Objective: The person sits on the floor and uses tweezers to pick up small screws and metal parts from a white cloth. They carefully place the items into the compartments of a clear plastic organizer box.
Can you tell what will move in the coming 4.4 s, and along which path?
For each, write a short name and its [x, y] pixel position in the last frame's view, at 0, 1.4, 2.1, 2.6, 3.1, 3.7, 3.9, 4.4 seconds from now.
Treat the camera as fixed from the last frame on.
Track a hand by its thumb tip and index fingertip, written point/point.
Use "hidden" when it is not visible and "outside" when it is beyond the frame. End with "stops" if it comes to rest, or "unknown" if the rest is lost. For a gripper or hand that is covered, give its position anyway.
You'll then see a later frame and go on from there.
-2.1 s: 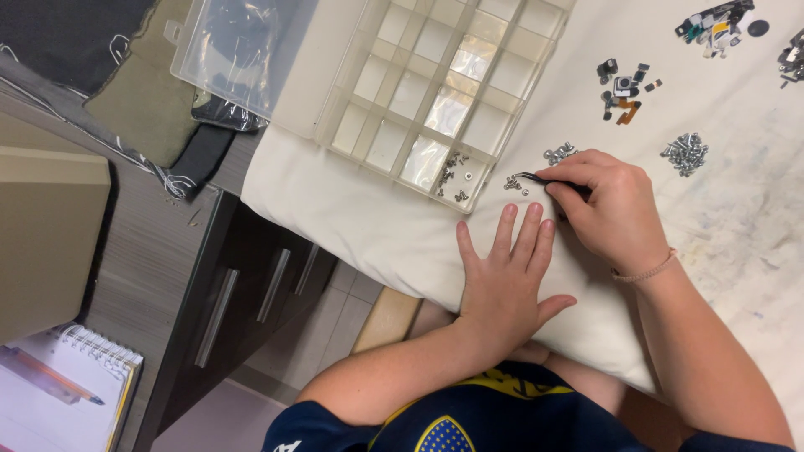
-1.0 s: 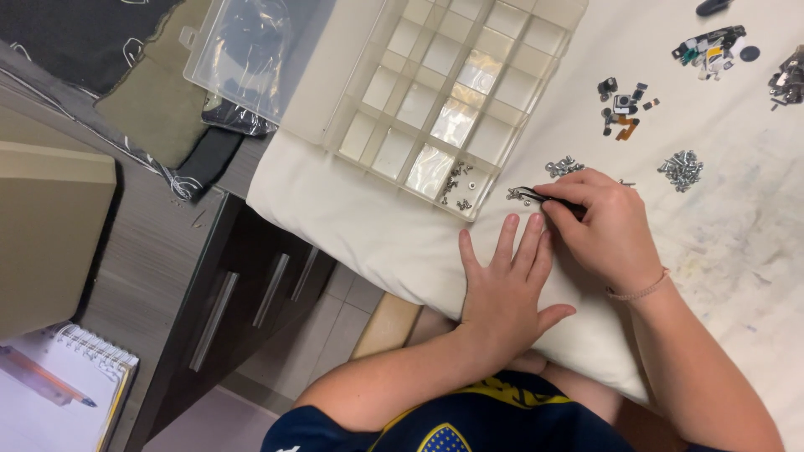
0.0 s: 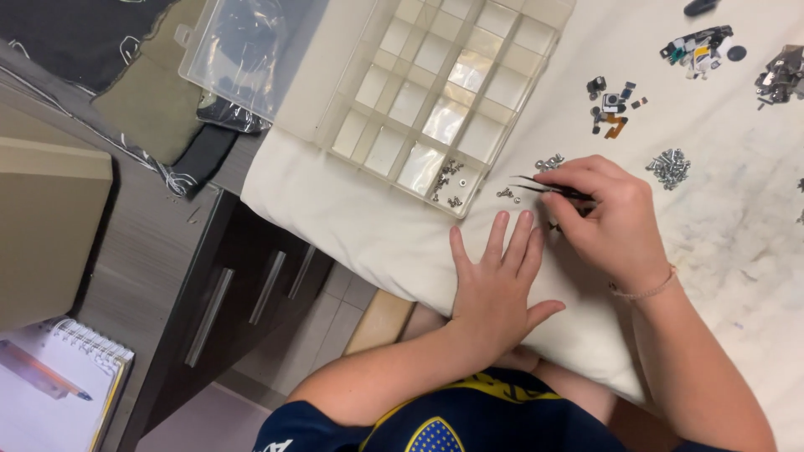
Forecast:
black curved tweezers: [548, 187] [519, 178] [542, 193] [541, 191] [494, 185] [543, 197] [543, 196] [532, 184]
right hand: [551, 192]/[538, 180] [526, 183]/[517, 167] [542, 195]/[530, 187] [541, 194]/[529, 186] [504, 191]/[490, 178] [543, 200]/[532, 191] [541, 198]/[531, 191] [533, 187]/[525, 176]

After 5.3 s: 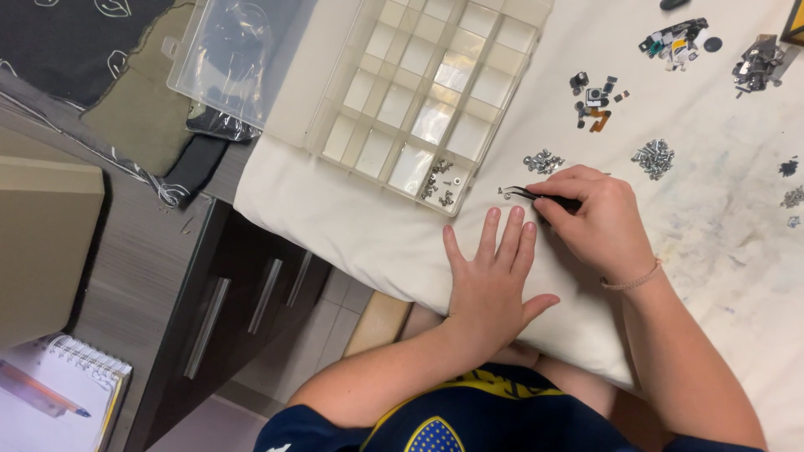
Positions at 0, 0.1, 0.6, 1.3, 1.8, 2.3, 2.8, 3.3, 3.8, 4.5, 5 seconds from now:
black curved tweezers: [540, 197] [541, 197] [533, 184] [530, 187] [533, 184] [546, 186] [545, 201] [544, 193] [584, 175] [688, 179] [665, 205]
left hand: [557, 296]/[531, 222] [558, 297]/[531, 221] [560, 299]/[531, 227] [557, 298]/[529, 228] [556, 298]/[530, 230] [556, 297]/[531, 221] [558, 300]/[533, 225] [558, 300]/[533, 224] [571, 297]/[553, 243] [495, 207]/[449, 172] [586, 308]/[563, 251]
right hand: [540, 199]/[529, 190] [538, 201]/[527, 192] [537, 190]/[527, 175] [533, 189]/[521, 180] [540, 185]/[527, 178] [550, 189]/[537, 175] [548, 202]/[534, 196] [547, 194]/[537, 185] [587, 175]/[581, 160] [676, 177]/[677, 161] [648, 201]/[650, 183]

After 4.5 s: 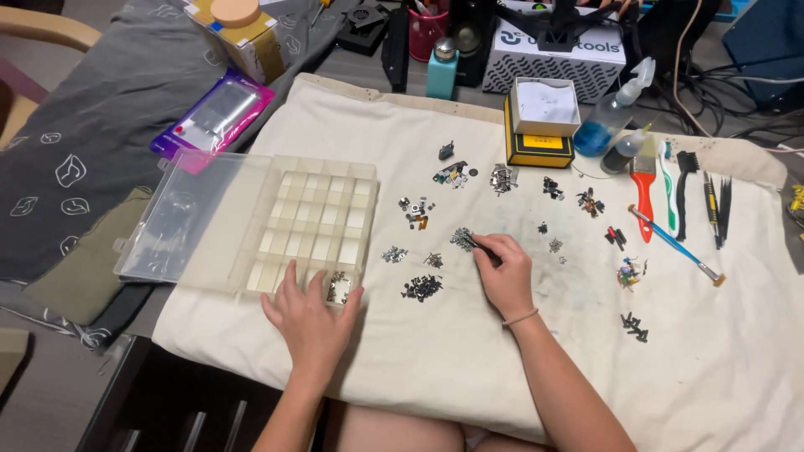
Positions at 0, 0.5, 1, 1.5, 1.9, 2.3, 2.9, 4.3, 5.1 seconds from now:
black curved tweezers: [484, 249] [475, 267] [424, 252] [424, 241] [370, 240] [408, 240] [405, 237] [415, 246] [412, 239]
left hand: [359, 290]/[324, 274] [429, 345]/[396, 303] [533, 428]/[523, 419] [526, 415]/[530, 412] [524, 432]/[544, 382] [516, 444]/[540, 383] [515, 437]/[536, 381] [513, 434]/[535, 379] [517, 439]/[541, 380]
right hand: [477, 249]/[473, 239] [465, 267]/[461, 256] [422, 253]/[415, 250] [428, 242]/[421, 236] [373, 238]/[364, 239] [409, 244]/[404, 239] [408, 239]/[402, 236] [417, 246]/[410, 243] [411, 240]/[408, 238]

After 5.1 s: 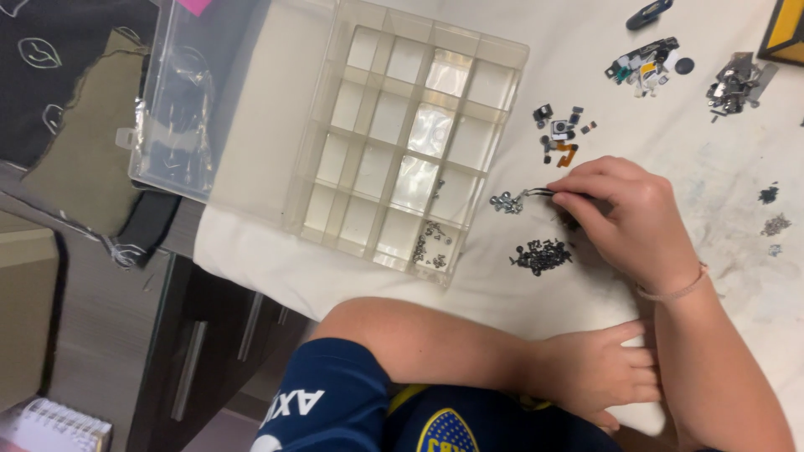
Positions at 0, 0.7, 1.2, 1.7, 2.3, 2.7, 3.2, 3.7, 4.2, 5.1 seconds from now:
black curved tweezers: [559, 193] [549, 191] [544, 195] [549, 183] [540, 196] [539, 199] [540, 197] [497, 199] [539, 198] [542, 191]
left hand: [612, 432]/[668, 386] [612, 432]/[653, 393] [610, 429]/[649, 391] [610, 426]/[643, 391] [615, 427]/[644, 392] [612, 423]/[639, 392] [611, 423]/[640, 392] [619, 418]/[645, 391] [610, 424]/[638, 392] [613, 425]/[633, 393]
right hand: [557, 194]/[552, 189] [550, 197]/[542, 186] [540, 195]/[532, 190] [550, 183]/[545, 177] [542, 200]/[534, 189] [534, 199]/[525, 196] [536, 197]/[529, 194] [499, 199]/[492, 193] [533, 201]/[527, 194] [535, 193]/[533, 187]

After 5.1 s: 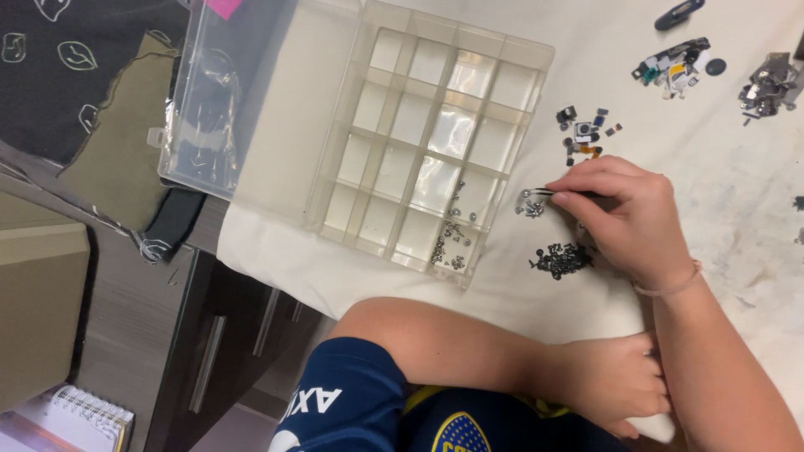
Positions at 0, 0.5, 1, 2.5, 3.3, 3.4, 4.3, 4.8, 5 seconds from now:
black curved tweezers: [562, 193] [549, 192] [566, 199] [571, 201] [563, 190] [530, 195] [570, 201] stops
left hand: [630, 434]/[652, 402] [642, 419]/[648, 405] [627, 434]/[657, 398] stops
right hand: [555, 195]/[553, 188] [546, 192]/[541, 182] [566, 201]/[554, 195] [579, 202]/[564, 194] [568, 188]/[561, 184] [539, 191]/[528, 190] [569, 204]/[557, 196] [574, 198]/[560, 195] [566, 201]/[555, 192]

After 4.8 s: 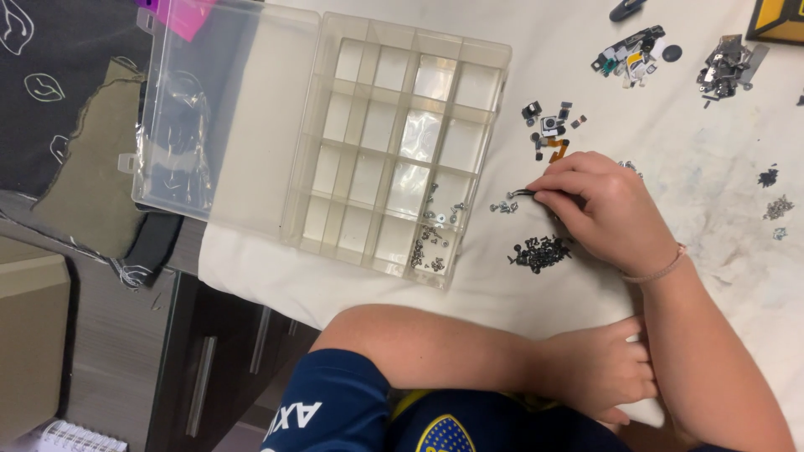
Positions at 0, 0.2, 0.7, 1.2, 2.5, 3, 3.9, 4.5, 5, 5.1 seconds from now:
black curved tweezers: [543, 192] [540, 193] [529, 195] [536, 200] [529, 202] [537, 203] [539, 197] [543, 203] [538, 181] [515, 189]
right hand: [544, 191]/[531, 190] [535, 195]/[524, 187] [533, 199]/[521, 189] [534, 202]/[522, 197] [531, 205]/[522, 198] [530, 201]/[521, 200] [541, 201]/[532, 190] [536, 204]/[527, 201] [540, 182]/[534, 177] [518, 187]/[513, 184]

